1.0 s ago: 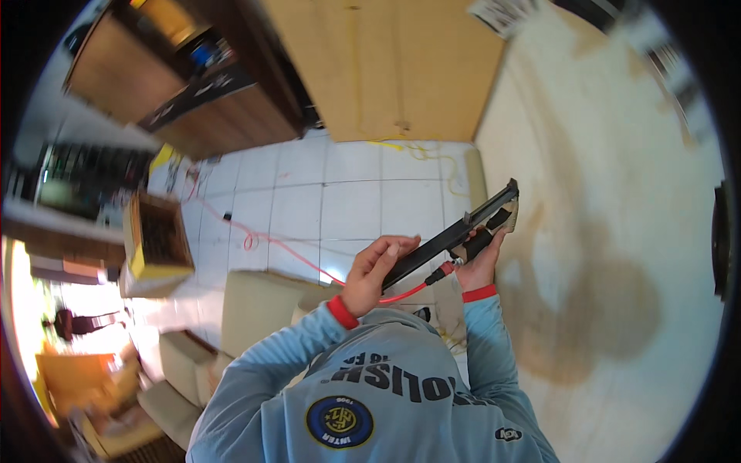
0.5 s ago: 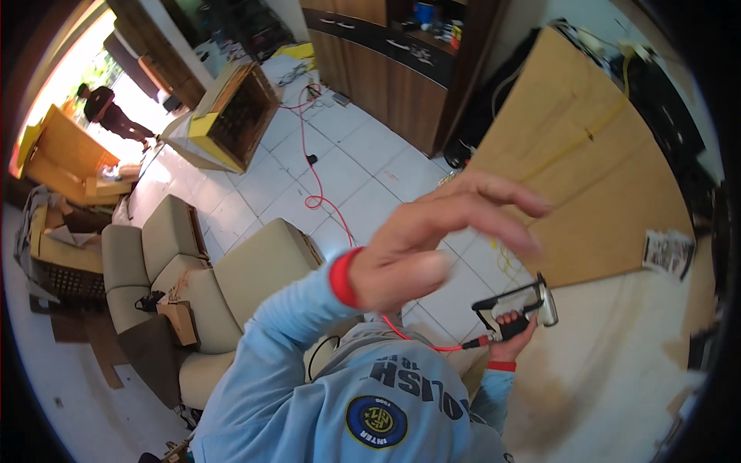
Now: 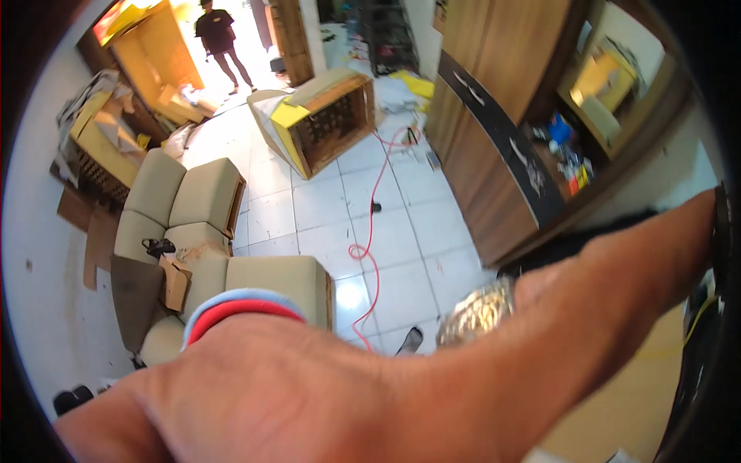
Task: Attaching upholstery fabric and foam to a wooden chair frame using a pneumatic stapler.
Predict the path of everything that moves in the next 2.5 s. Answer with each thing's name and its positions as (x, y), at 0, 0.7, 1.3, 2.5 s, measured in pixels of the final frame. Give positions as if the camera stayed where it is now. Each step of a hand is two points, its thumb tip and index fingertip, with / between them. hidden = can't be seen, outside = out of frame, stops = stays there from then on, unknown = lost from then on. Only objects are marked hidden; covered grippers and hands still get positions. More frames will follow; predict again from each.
black pneumatic stapler with red air hose: (493, 371) (503, 222) hidden (318, 105)
left hand: outside/(497, 427) (326, 78)/(340, 69) (240, 34)/(246, 31) (278, 111)/(275, 117)
right hand: (485, 432)/(477, 430) (498, 229)/(507, 226) (428, 224)/(439, 224) (314, 107)/(321, 108)

